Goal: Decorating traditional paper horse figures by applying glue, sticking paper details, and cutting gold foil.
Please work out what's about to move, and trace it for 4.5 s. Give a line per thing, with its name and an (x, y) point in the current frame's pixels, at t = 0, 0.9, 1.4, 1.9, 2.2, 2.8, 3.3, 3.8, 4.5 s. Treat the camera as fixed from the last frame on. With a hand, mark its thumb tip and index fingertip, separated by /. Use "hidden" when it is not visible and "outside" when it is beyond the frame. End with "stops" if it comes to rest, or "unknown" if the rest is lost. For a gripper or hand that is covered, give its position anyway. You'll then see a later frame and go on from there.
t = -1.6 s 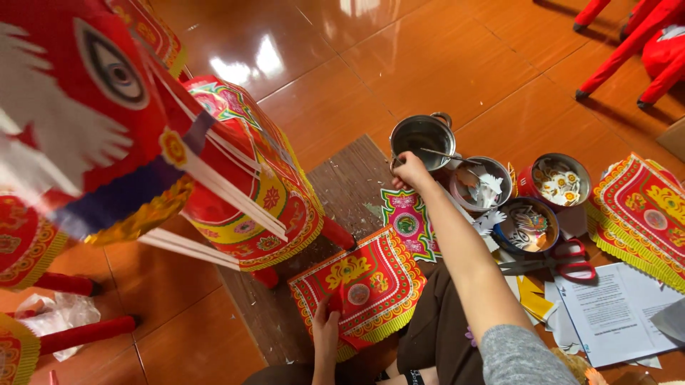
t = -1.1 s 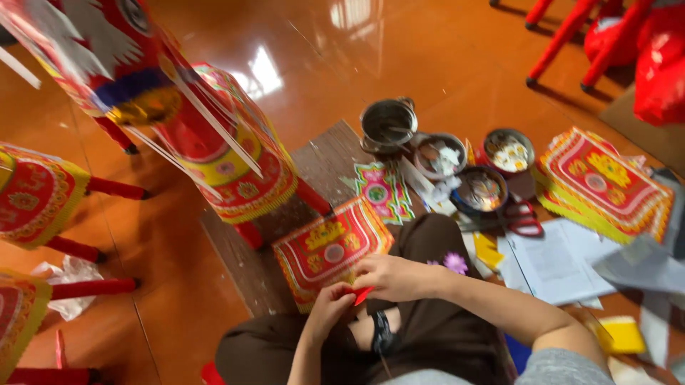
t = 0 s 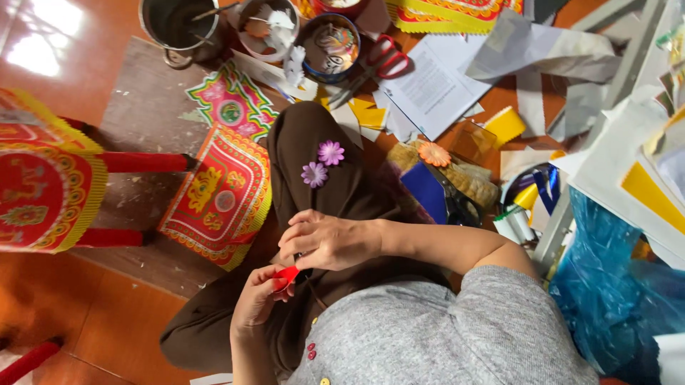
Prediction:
small red foil strip: (286, 277) (223, 230) (228, 237) (241, 242) (243, 238) (247, 232) (251, 226) (240, 240) (228, 257)
left hand: (287, 282)/(292, 282) (221, 238)/(217, 240) (217, 243)/(212, 243) (215, 255)/(227, 259) (263, 230)/(273, 217) (229, 283)/(274, 243) (223, 303)/(256, 266) outside (301, 367)/(294, 371)
right hand: (296, 264)/(302, 266) (363, 171)/(367, 171) (362, 167)/(361, 164) (300, 206)/(304, 204) (236, 300)/(218, 277) (241, 264)/(224, 242) (219, 301)/(216, 283) (245, 267)/(245, 265) (241, 249)/(239, 252)

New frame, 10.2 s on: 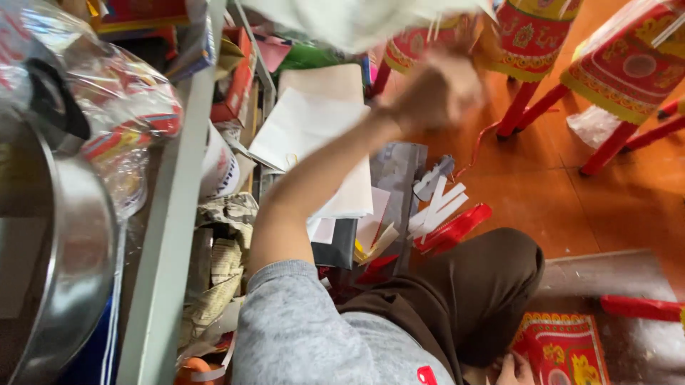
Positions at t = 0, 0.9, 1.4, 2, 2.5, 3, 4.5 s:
gold foil sheet with pale backing: (359, 19) (504, 319) (483, 323) outside outside outside outside
left hand: (472, 103)/(473, 104) (419, 283)/(413, 272) (407, 262)/(410, 264) (494, 296)/(517, 314) (594, 364)/(596, 364) outside outside
right hand: (510, 355)/(510, 350) (526, 339)/(517, 324) outside outside outside outside outside

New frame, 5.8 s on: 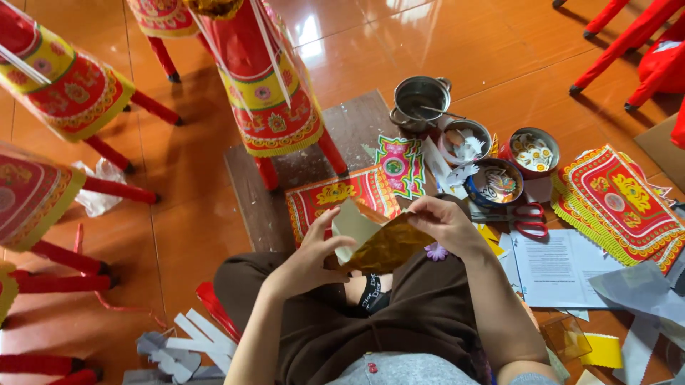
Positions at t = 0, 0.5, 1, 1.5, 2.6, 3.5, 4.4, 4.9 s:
gold foil sheet with pale backing: (377, 240) (363, 245) (385, 255) (395, 238) (385, 227) (373, 229) (356, 258) (361, 252)
left hand: (350, 281)/(357, 243) (367, 261)/(379, 253) (359, 269)/(374, 275) (355, 254)/(337, 244) (333, 232)/(332, 231) (329, 229)/(329, 225) (341, 240)/(343, 239) (341, 243)/(340, 245)
right hand: (409, 219)/(407, 217) (379, 256)/(377, 258) (404, 224)/(403, 222) (449, 208)/(452, 206) (438, 208)/(441, 209) (442, 205)/(450, 188) (354, 240)/(348, 225) (363, 225)/(364, 225)

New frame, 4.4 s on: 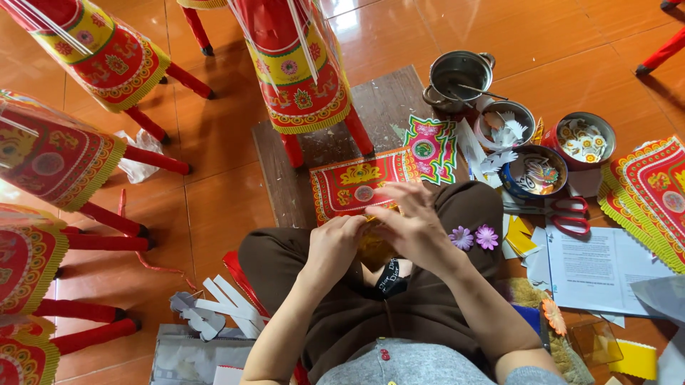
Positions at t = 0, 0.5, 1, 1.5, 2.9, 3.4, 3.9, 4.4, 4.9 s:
gold foil sheet with pale backing: (375, 244) (381, 238) (379, 237) (370, 225) (369, 214) (376, 253) (373, 264) (365, 263) (356, 224)
left hand: (361, 224)/(363, 223) (361, 227)/(360, 229) (367, 229)/(367, 229) (371, 246)/(367, 205) (356, 226)/(355, 217) (350, 243)/(353, 231) (342, 246)/(349, 238) (339, 248)/(348, 238) (323, 230)/(342, 217)
right hand: (374, 225)/(368, 210) (384, 210)/(385, 211) (376, 226)/(379, 223) (363, 228)/(368, 231) (390, 224)/(386, 220) (393, 236)/(386, 222) (401, 243)/(385, 234) (387, 240)/(371, 235) (391, 220)/(377, 208)

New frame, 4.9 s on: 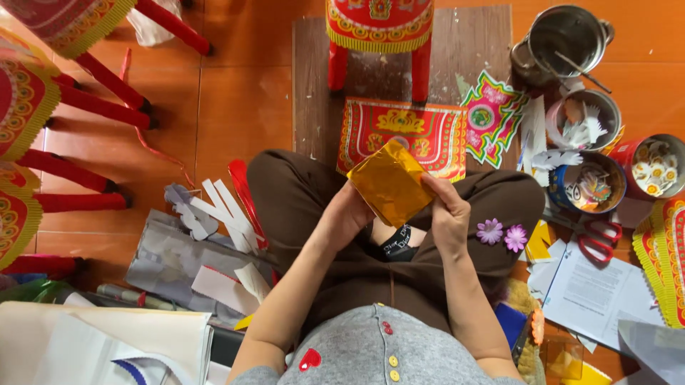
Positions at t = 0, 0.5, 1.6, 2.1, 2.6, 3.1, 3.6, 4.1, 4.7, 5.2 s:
gold foil sheet with pale backing: (392, 183) (392, 189) (390, 212) (393, 213) (394, 213) (393, 223) (399, 254) (396, 249) (396, 234) (433, 218)
left hand: (353, 178)/(376, 168) (380, 191)/(382, 173) (366, 195)/(361, 185) (368, 196)/(362, 192) (368, 196)/(364, 192) (375, 202)/(378, 205) (387, 232)/(401, 234) (394, 226)/(403, 208) (401, 228)/(408, 217) (427, 208)/(433, 198)
right hand: (432, 191)/(423, 175) (429, 197)/(446, 160) (406, 201)/(411, 198) (404, 201)/(410, 194) (405, 200)/(410, 194) (412, 209)/(423, 181) (404, 228)/(397, 219) (401, 214)/(395, 212) (400, 201)/(397, 200) (460, 201)/(478, 176)

